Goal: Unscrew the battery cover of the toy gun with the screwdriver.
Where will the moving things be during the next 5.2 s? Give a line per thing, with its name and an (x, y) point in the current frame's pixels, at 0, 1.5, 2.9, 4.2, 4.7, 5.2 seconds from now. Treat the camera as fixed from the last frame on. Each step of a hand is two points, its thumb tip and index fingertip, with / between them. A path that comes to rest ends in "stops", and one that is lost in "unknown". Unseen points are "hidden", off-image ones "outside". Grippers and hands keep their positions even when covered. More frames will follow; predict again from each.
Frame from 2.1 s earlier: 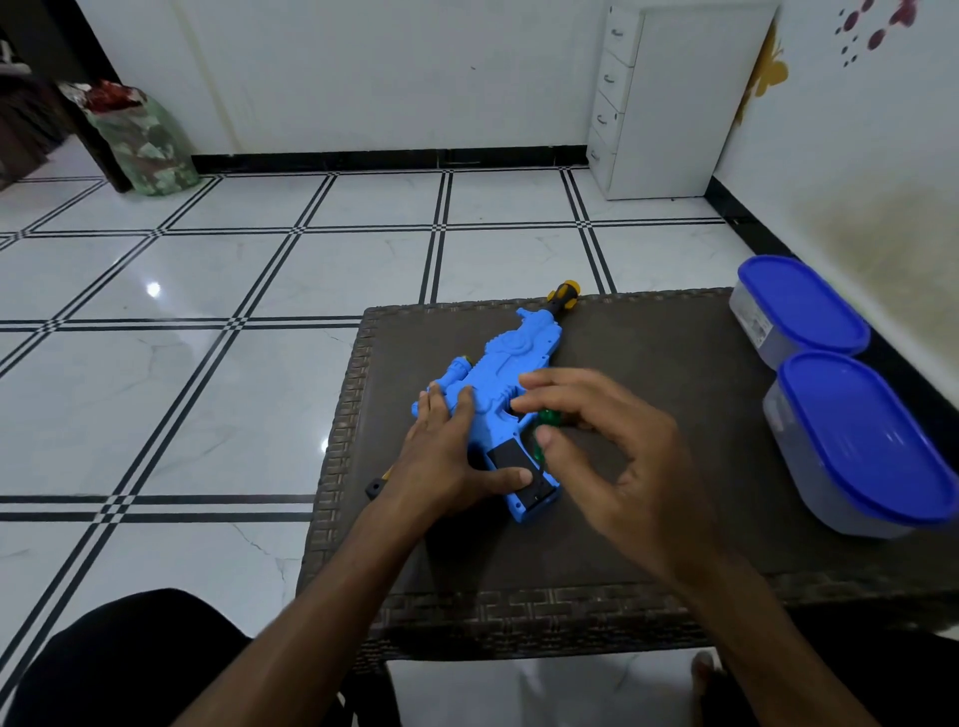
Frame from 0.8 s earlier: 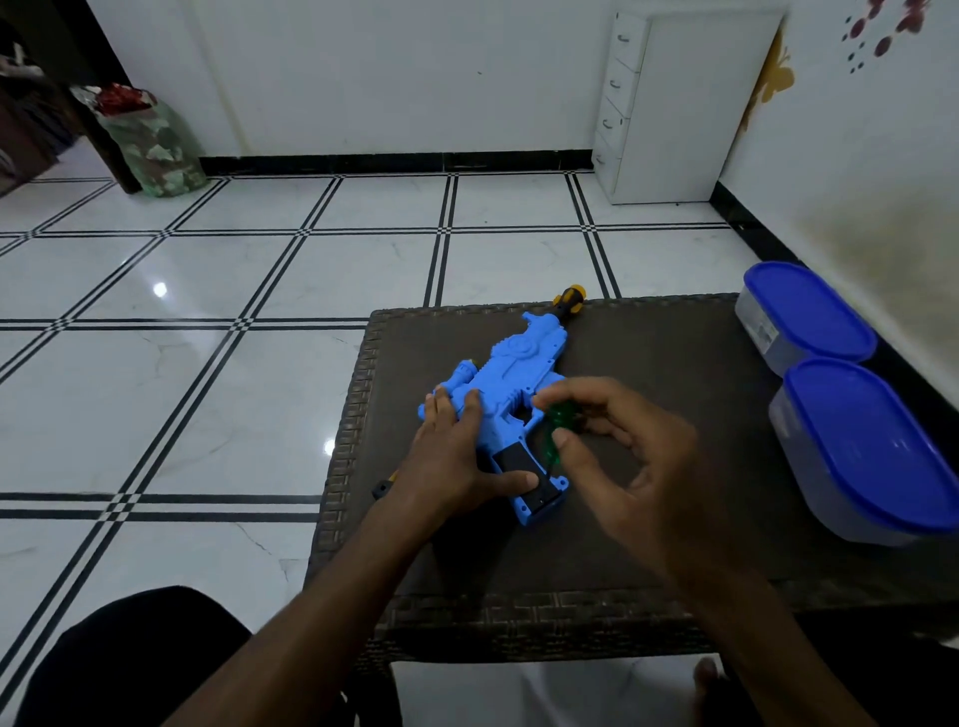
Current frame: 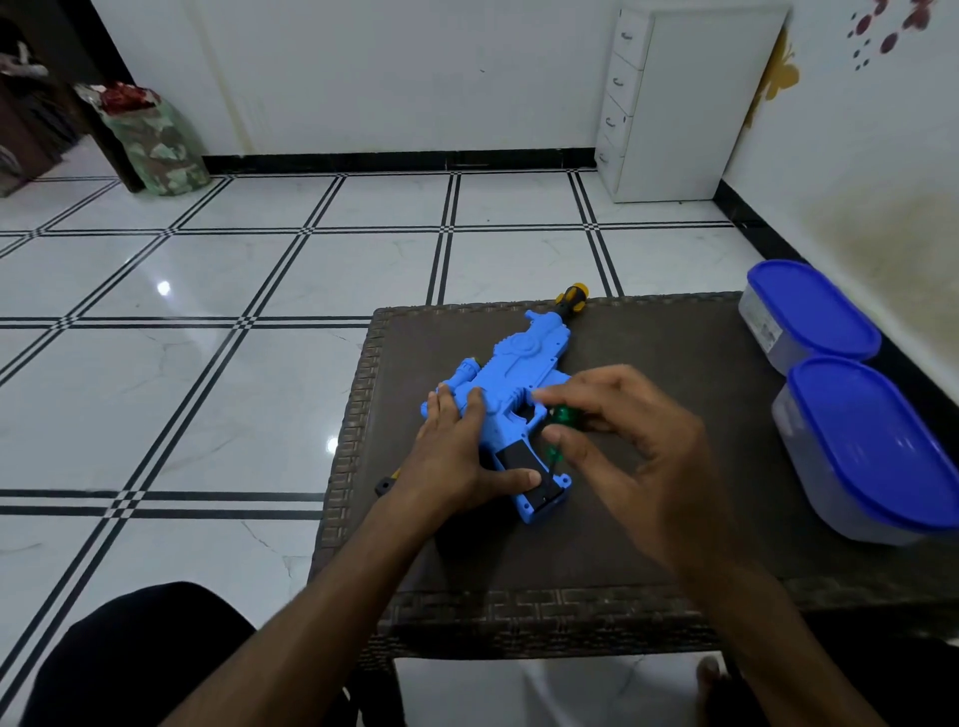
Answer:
green-handled screwdriver: (554, 445) (629, 411) (730, 454) (681, 446) stops
black battery cover: (529, 472) (529, 472) (529, 472) (518, 482) (518, 480) (592, 481)
tiny metal screw: hidden (587, 463) hidden (650, 426) stops
left hand: (536, 474)/(477, 380) (536, 472)/(476, 378) (534, 483)/(456, 396) (493, 466)/(457, 438) (488, 465)/(458, 433) (499, 474)/(461, 432)
right hand: (552, 429)/(538, 392) (637, 386)/(637, 358) (705, 457)/(701, 440) (512, 467)/(533, 481) (509, 477)/(536, 475) (599, 475)/(601, 450)

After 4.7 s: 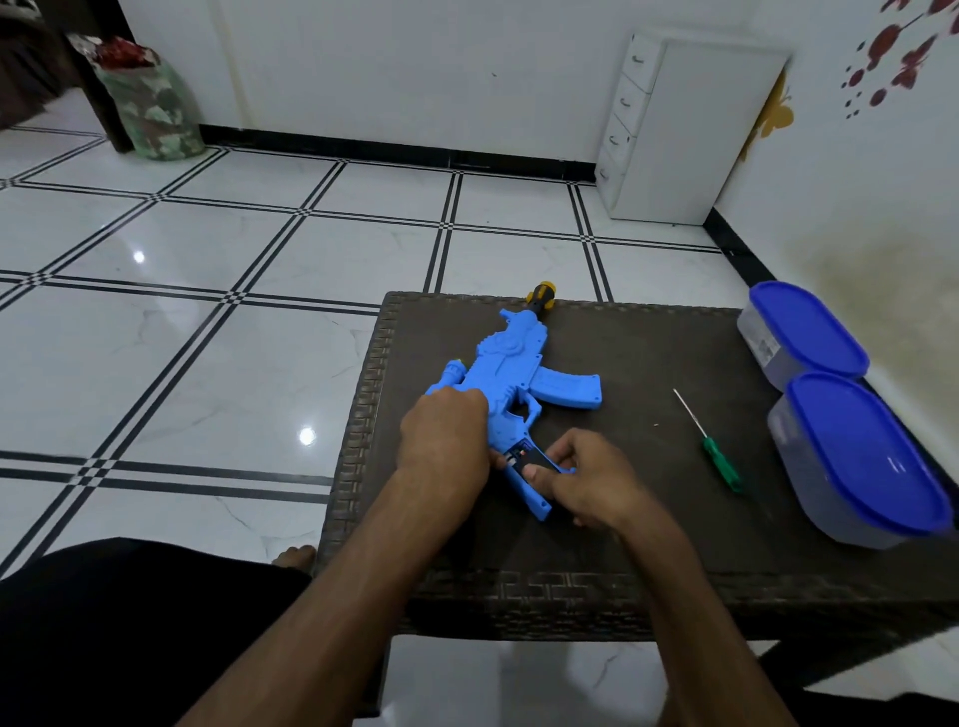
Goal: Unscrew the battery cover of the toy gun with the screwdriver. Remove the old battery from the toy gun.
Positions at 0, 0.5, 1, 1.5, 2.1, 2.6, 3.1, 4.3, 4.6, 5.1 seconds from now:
green-handled screwdriver: (710, 444) (710, 444) (710, 444) (732, 429) (670, 443) (647, 437) (634, 432) (636, 468) (583, 455) (592, 460)
black battery cover: (535, 463) (618, 463) (626, 481) stops
left hand: (503, 449)/(475, 415) (514, 457)/(478, 415) (540, 464)/(487, 424) (542, 460)/(483, 430) (544, 439)/(502, 419) (541, 448)/(507, 424) (541, 448)/(502, 423) (529, 479)/(503, 406) (520, 488)/(502, 402) (519, 486)/(502, 393)
right hand: (520, 462)/(546, 463) (613, 464)/(618, 440) (646, 473)/(637, 451) (720, 436)/(722, 423) (644, 400)/(637, 428) (595, 396)/(613, 415) (568, 432)/(581, 431) (574, 479)/(582, 458) (557, 481)/(541, 445) (558, 472)/(533, 458)

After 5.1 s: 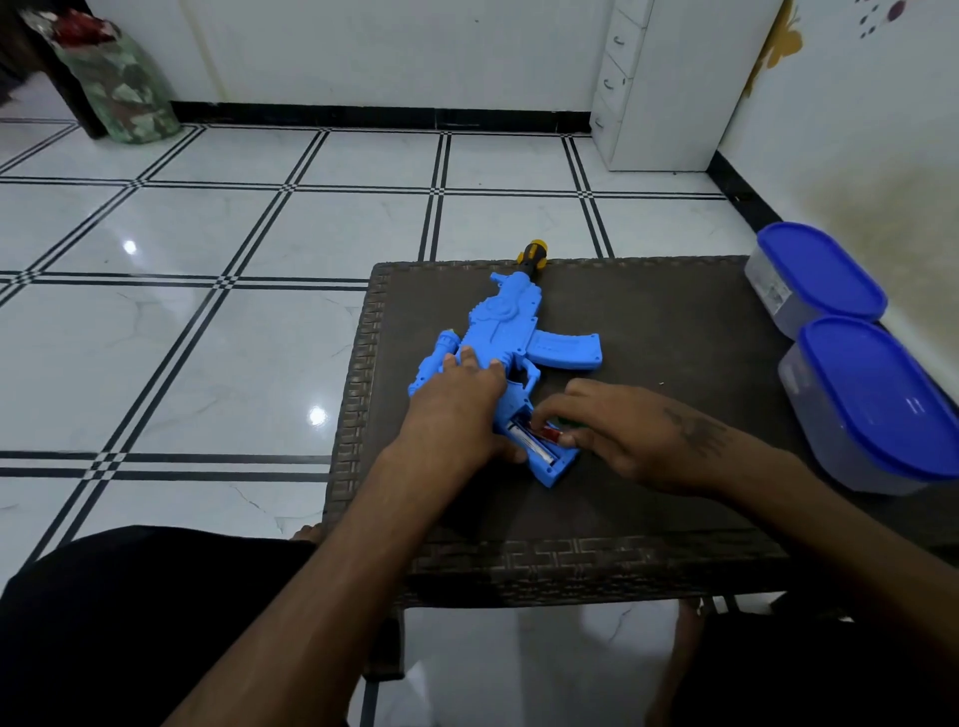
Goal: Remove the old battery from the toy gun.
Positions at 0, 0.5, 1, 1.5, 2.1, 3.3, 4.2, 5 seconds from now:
green-handled screwdriver: (588, 422) (596, 427) (605, 433) (690, 403) (637, 389) (582, 412) (576, 411) (606, 427)
red battery: (548, 432) (547, 433) (552, 428) (640, 402) (649, 405) stops
left hand: (521, 454)/(499, 360) (520, 452)/(499, 354) (520, 454)/(499, 353) (521, 457)/(499, 364) (531, 422)/(499, 374) (531, 424)/(503, 386) (528, 422)/(502, 385) (522, 420)/(502, 378)
right hand: (560, 438)/(534, 425) (548, 450)/(547, 431) (562, 439)/(546, 423) (652, 424)/(650, 402) (631, 372)/(625, 334) (573, 399)/(573, 361) (574, 397)/(569, 390) (610, 398)/(612, 408)

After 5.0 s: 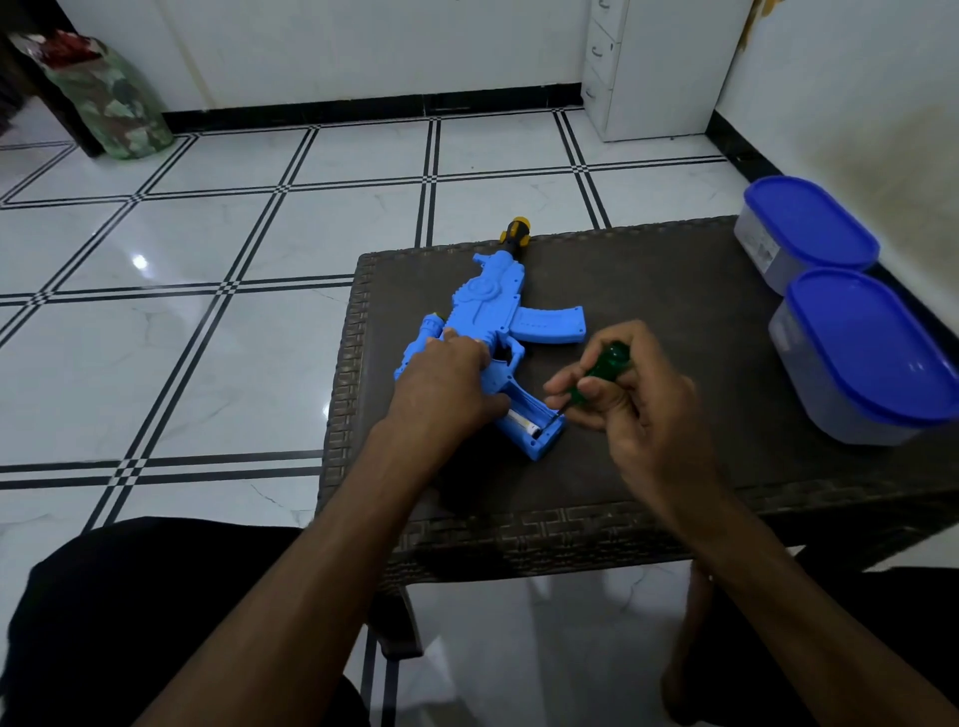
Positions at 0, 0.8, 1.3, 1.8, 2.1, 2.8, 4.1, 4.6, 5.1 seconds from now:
blue toy gun: (478, 319) (478, 319) (478, 319) (478, 319) (478, 319) (478, 319) (480, 290) (467, 301) (461, 303)
green-handled screwdriver: (578, 394) (548, 381) (553, 386) (546, 385) (533, 384) (730, 347) (607, 367) (569, 366) (553, 373)
white battery: (521, 423) (521, 423) (523, 422) (517, 415) (516, 406) (695, 365) hidden hidden (692, 372)
left hand: (506, 396)/(486, 357) (498, 410)/(484, 344) (498, 406)/(485, 333) (499, 407)/(485, 339) (497, 405)/(485, 340) (491, 413)/(485, 335) (455, 386)/(438, 315) (457, 380)/(429, 316) (449, 385)/(425, 318)
right hand: (581, 365)/(583, 375) (535, 437)/(541, 394) (535, 436)/(523, 399) (532, 401)/(540, 394) (504, 411)/(526, 397) (697, 377)/(715, 359) (613, 340)/(627, 331) (576, 361)/(590, 344) (560, 378)/(577, 369)

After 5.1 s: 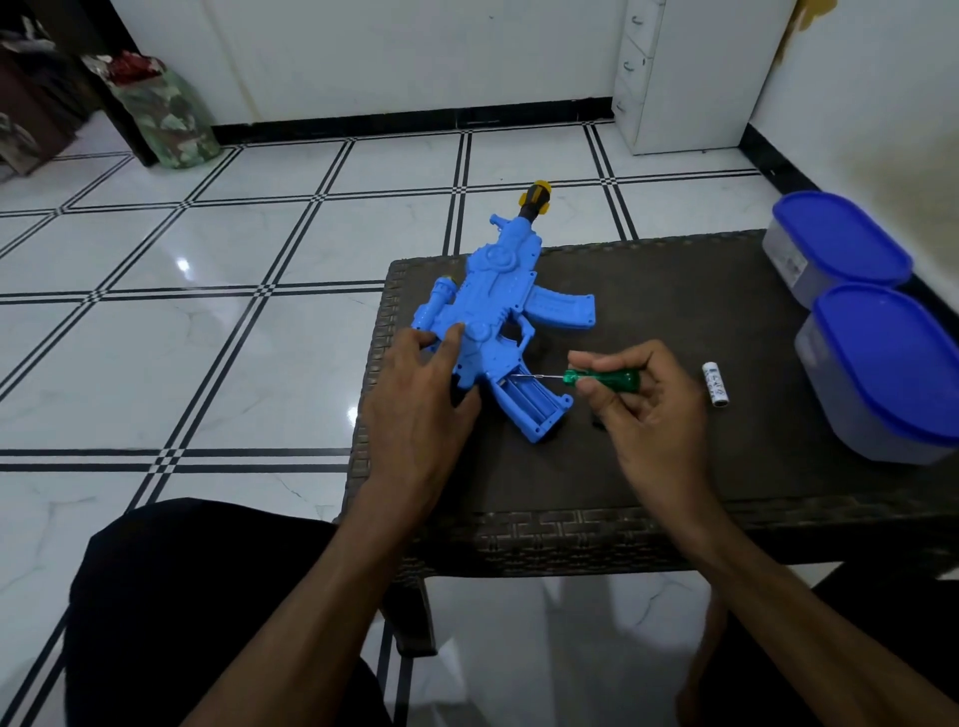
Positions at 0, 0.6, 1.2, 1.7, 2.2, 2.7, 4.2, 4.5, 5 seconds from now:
green-handled screwdriver: (574, 378) (575, 406) (573, 363) (536, 366) (422, 355) (442, 350) (452, 353) (440, 356) (494, 353)
left hand: (473, 386)/(453, 322) (474, 391)/(452, 330) (475, 357)/(478, 370) (490, 328)/(497, 355) (417, 313)/(428, 335) (448, 328)/(449, 347) (458, 340)/(456, 360) (450, 323)/(460, 343) (467, 328)/(475, 315)
right hand: (580, 383)/(597, 374) (584, 409)/(571, 397) (576, 365)/(584, 360) (540, 384)/(561, 366) (528, 395)/(512, 389) (516, 394)/(507, 391) (525, 428)/(514, 400) (538, 394)/(525, 370) (532, 372)/(525, 349)

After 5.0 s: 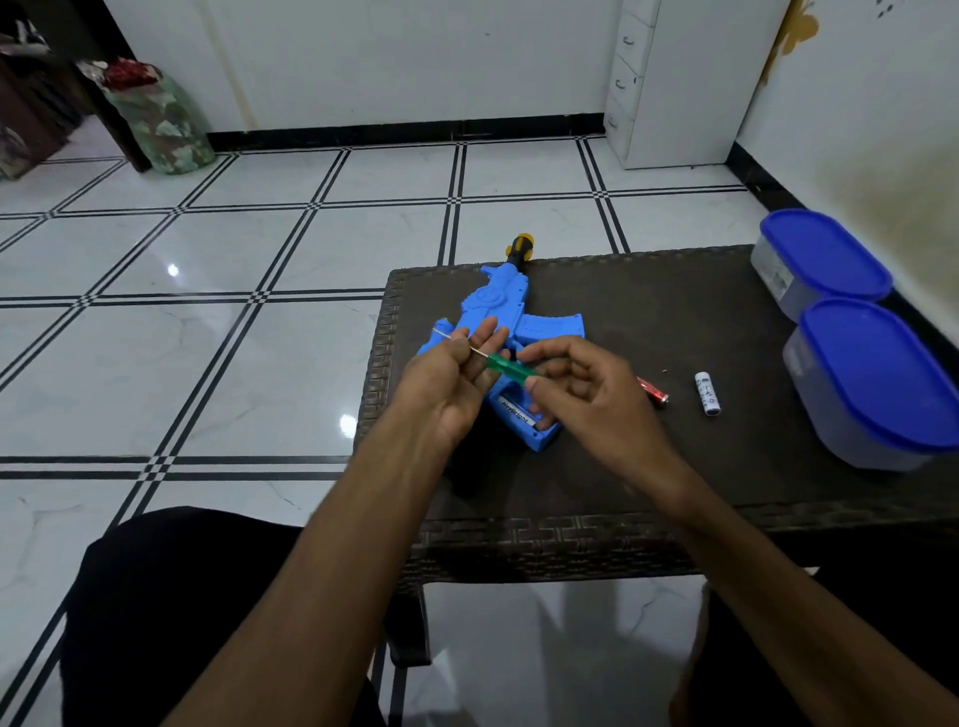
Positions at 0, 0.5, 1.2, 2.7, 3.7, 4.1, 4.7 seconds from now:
green-handled screwdriver: (494, 361) (582, 343) (538, 352) (530, 340) (550, 345) (561, 347) (629, 315)
left hand: (468, 337)/(475, 324) (485, 401)/(479, 379) (497, 419)/(497, 379) (523, 443)/(522, 395) (521, 450)/(504, 369) (517, 449)/(509, 387) (535, 397)/(529, 387)
right hand: (531, 381)/(525, 358) (617, 295)/(601, 320) (525, 350)/(533, 324) (517, 327)/(522, 310) (553, 315)/(553, 311) (567, 319)/(568, 316) (619, 293)/(621, 280)

